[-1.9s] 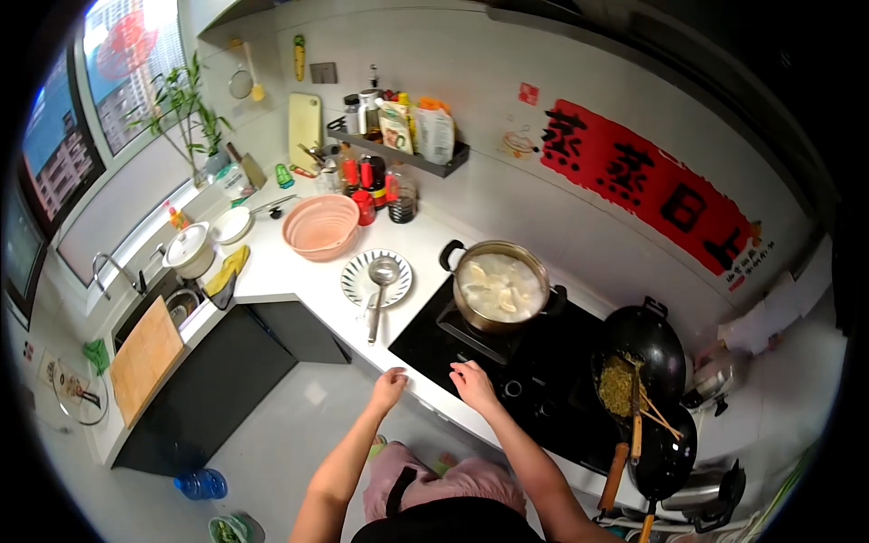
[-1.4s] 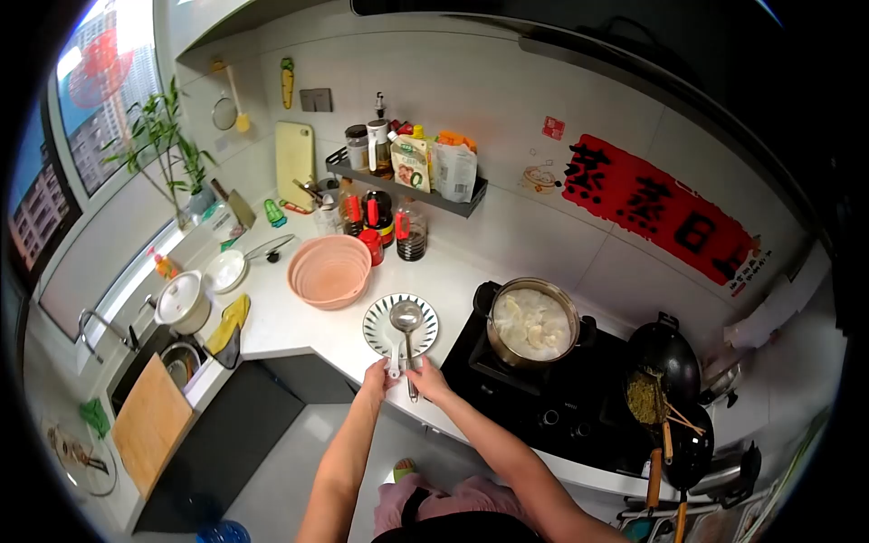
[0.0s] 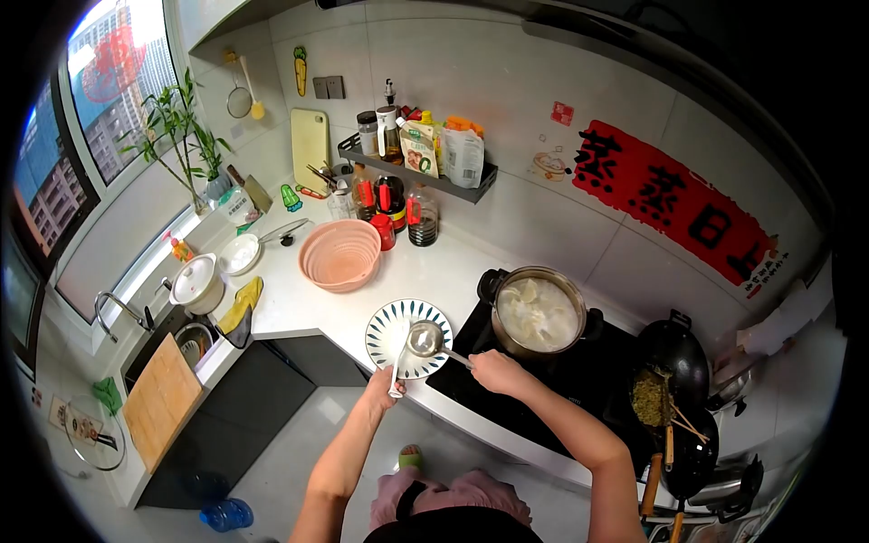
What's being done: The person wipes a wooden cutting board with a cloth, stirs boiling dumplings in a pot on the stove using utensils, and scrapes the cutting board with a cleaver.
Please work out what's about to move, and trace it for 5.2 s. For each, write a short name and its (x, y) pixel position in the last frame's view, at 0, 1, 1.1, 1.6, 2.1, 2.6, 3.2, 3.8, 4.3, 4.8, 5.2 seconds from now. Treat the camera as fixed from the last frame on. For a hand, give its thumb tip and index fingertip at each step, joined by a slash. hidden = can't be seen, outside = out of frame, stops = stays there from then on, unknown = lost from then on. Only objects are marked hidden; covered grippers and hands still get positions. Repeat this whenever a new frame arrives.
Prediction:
white bowl with blue stripes: (409, 339) (445, 344) (449, 345) (467, 341) (455, 352) (449, 354) (450, 355) (413, 354) (402, 335) (403, 307) (404, 300)
steel ladle: (440, 348) (494, 357) (501, 359) (563, 331) (572, 338) (589, 298) (541, 322) (457, 345) (428, 316) (422, 292) (419, 294)
white plastic rice paddle: (399, 358) (435, 364) (440, 365) (459, 360) (449, 369) (443, 371) (444, 373) (407, 373) (394, 346) (392, 317) (390, 308)
left hand: (397, 366)/(396, 359) (429, 372)/(436, 373) (434, 373)/(441, 374) (456, 375)/(456, 369) (441, 383)/(450, 382) (435, 387)/(442, 384) (439, 388)/(446, 386) (406, 385)/(411, 381) (393, 361)/(397, 360) (393, 331)/(392, 323) (387, 317)/(397, 321)
right hand: (475, 367)/(477, 364) (543, 372)/(539, 367) (551, 370)/(546, 365) (612, 345)/(603, 336) (607, 348)/(603, 338) (622, 325)/(620, 324) (600, 357)/(595, 339) (510, 389)/(503, 362) (459, 359)/(462, 342) (438, 334)/(443, 319) (431, 330)/(436, 318)

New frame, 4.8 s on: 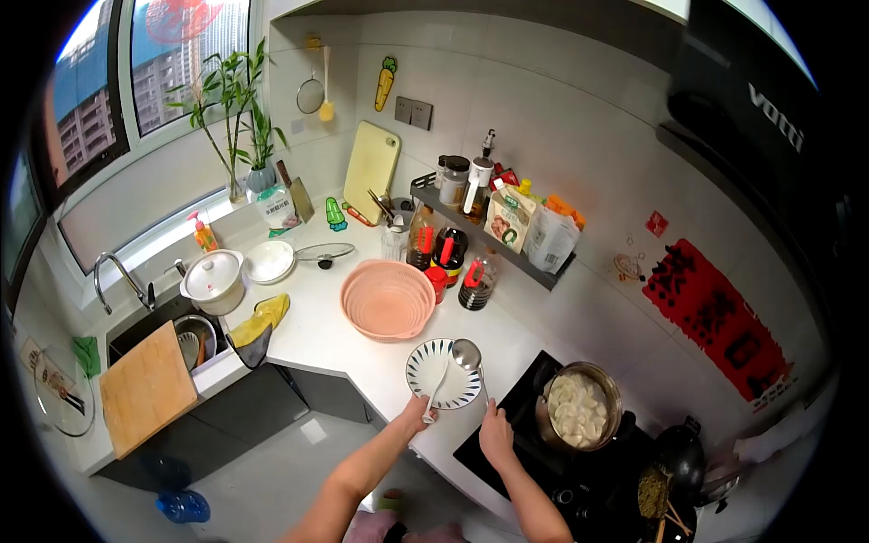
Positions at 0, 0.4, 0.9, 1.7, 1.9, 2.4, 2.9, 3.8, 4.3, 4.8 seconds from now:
steel ladle: (477, 369) (469, 368) (466, 372) (453, 377) stops
cleaver with wooden handle: (299, 198) (299, 198) (299, 198) (299, 198) (299, 198) (299, 198) (299, 198) (296, 192) (277, 183) (148, 296)
left hand: (431, 396)/(430, 388) (429, 383)/(438, 388) (429, 400)/(435, 407) (437, 403)/(436, 403) (444, 425)/(441, 418) (326, 464)/(329, 458) (209, 409)/(217, 408) (241, 234)/(247, 234) (222, 220)/(234, 225) (130, 339)/(138, 342)
right hand: (489, 417)/(495, 403) (478, 410)/(484, 397) (469, 415)/(475, 401) (485, 453)/(486, 439) (491, 451)/(491, 442) (338, 491)/(331, 481) (210, 427)/(206, 419) (279, 179)/(287, 168) (260, 184)/(257, 174) (143, 319)/(144, 310)

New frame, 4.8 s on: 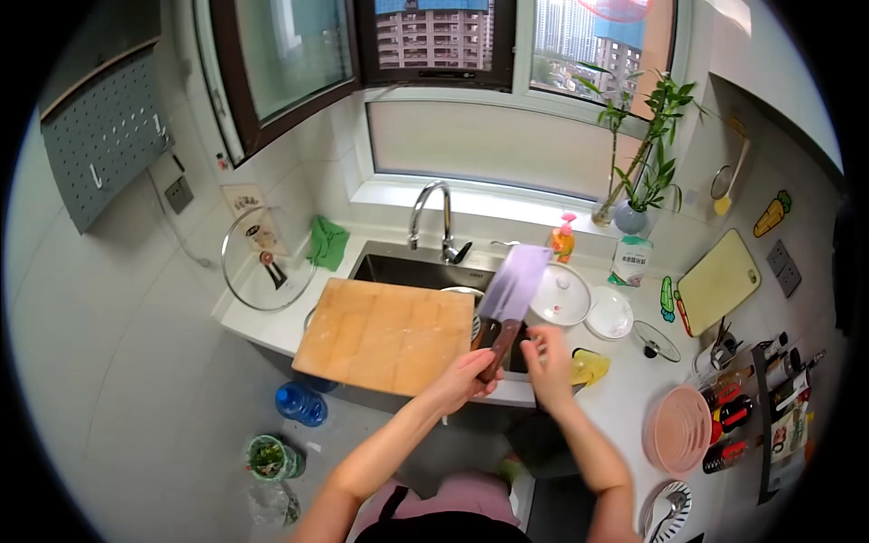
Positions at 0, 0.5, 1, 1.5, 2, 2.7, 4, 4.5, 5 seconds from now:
cleaver with wooden handle: (513, 292) (429, 368) (423, 368) (417, 353) (419, 339) (446, 352) (445, 318) (402, 353) (393, 357)
left hand: (491, 352)/(501, 363) (408, 404)/(409, 405) (396, 390)/(397, 392) (399, 388)/(402, 389) (403, 383)/(404, 382) (406, 381)/(410, 381) (405, 382)/(409, 383) (363, 371)/(365, 372) (364, 370)/(368, 373)
right hand: (529, 344)/(532, 330) (448, 413)/(441, 389) (428, 409)/(423, 390) (413, 395)/(411, 376) (412, 370)/(414, 354) (433, 382)/(438, 364) (430, 331)/(435, 327) (385, 386)/(388, 367) (374, 385)/(380, 368)

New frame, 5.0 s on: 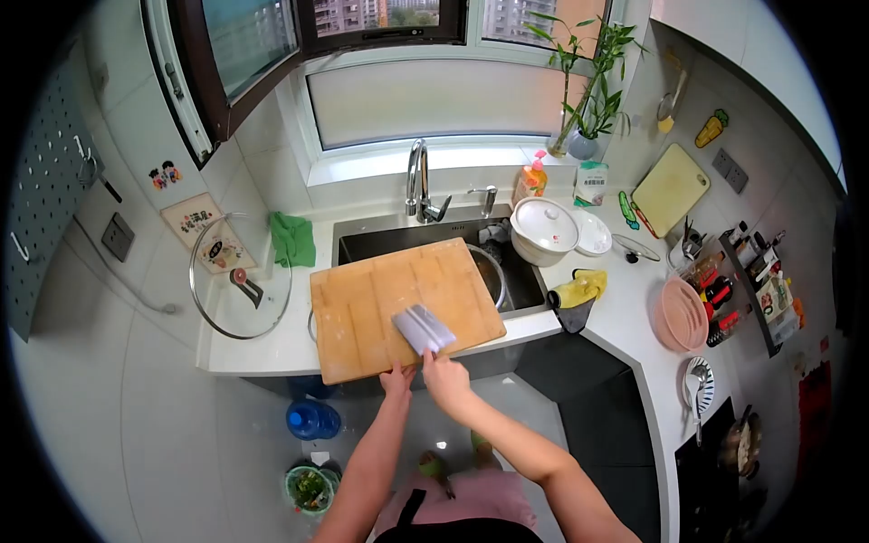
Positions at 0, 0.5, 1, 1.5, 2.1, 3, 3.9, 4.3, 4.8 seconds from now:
cleaver with wooden handle: (424, 331) (422, 343) (412, 342) (407, 317) (367, 353) (355, 333) (371, 282) (462, 297) (495, 328)
left hand: (397, 357)/(399, 359) (387, 359)/(391, 361) (386, 361)/(388, 364) (394, 364)/(393, 366) (358, 374)/(352, 373) (351, 362)/(355, 357) (356, 359)/(350, 358) (358, 365)/(353, 364) (361, 369)/(359, 369)
right hand: (433, 365)/(431, 346) (435, 379)/(430, 358) (420, 382)/(416, 361) (423, 355)/(414, 334) (378, 391)/(368, 371) (352, 373)/(355, 354) (366, 305)/(370, 298) (462, 323)/(464, 313) (496, 363)/(501, 344)

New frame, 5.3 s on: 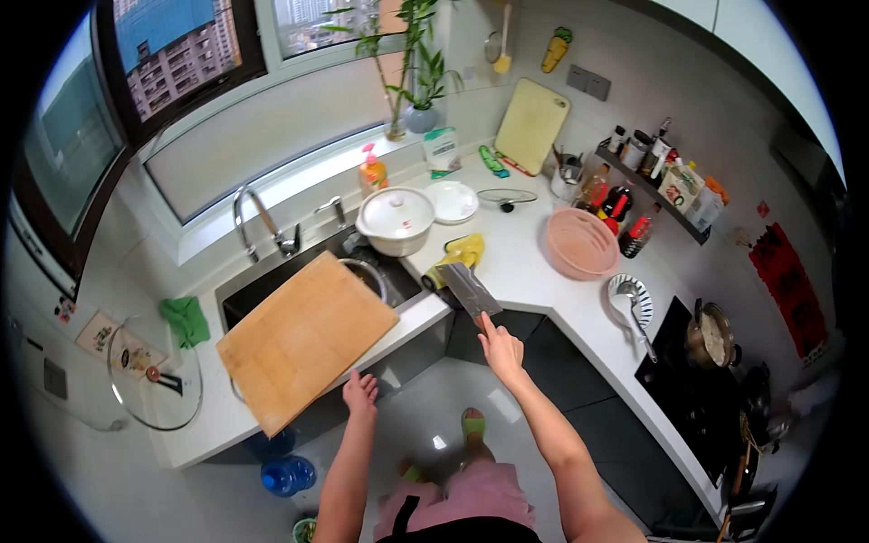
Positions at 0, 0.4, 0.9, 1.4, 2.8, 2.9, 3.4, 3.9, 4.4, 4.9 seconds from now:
cleaver with wooden handle: (470, 293) (514, 251) stops
yellow and gray cloth: (459, 257) (459, 257) (461, 261) (421, 261) (277, 303) (314, 288) (263, 373) (277, 362) (360, 285) (460, 265)
left hand: (351, 369)/(359, 375) (450, 293)/(445, 297) (455, 269)/(446, 256) (410, 255)/(407, 245) (227, 387)/(223, 380) (221, 382)/(218, 376) (222, 382)/(220, 377) (225, 387)/(222, 383) (237, 384)/(230, 376) (394, 315)/(392, 302)
right hand: (482, 337)/(486, 314) (528, 282)/(533, 266) (531, 272)/(535, 263) (438, 262)/(438, 233) (262, 308)/(262, 302) (292, 284)/(295, 282) (257, 369)/(252, 360) (268, 349)/(268, 347) (353, 279)/(350, 274) (447, 285)/(442, 277)

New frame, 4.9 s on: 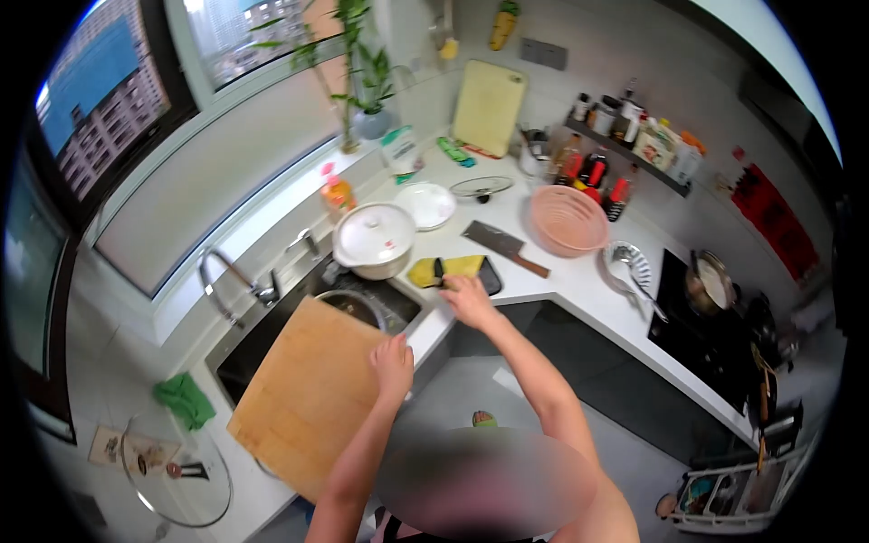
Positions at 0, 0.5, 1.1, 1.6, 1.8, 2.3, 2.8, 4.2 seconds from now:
cleaver with wooden handle: (497, 242) (497, 241) (495, 244) (411, 347) (390, 371) (377, 370) (339, 425) (376, 420)
left hand: (407, 350)/(401, 337) (527, 303)/(523, 301) (521, 300)/(515, 301) (397, 397)/(395, 400) (341, 459)/(335, 481) (327, 474)/(319, 499) stops
right hand: (451, 302)/(444, 294) (535, 281)/(535, 266) (530, 263)/(534, 257) (477, 344)/(467, 329) (443, 366)/(419, 358) (412, 371)/(389, 370) (384, 421)/(360, 420) (407, 464)/(397, 445)

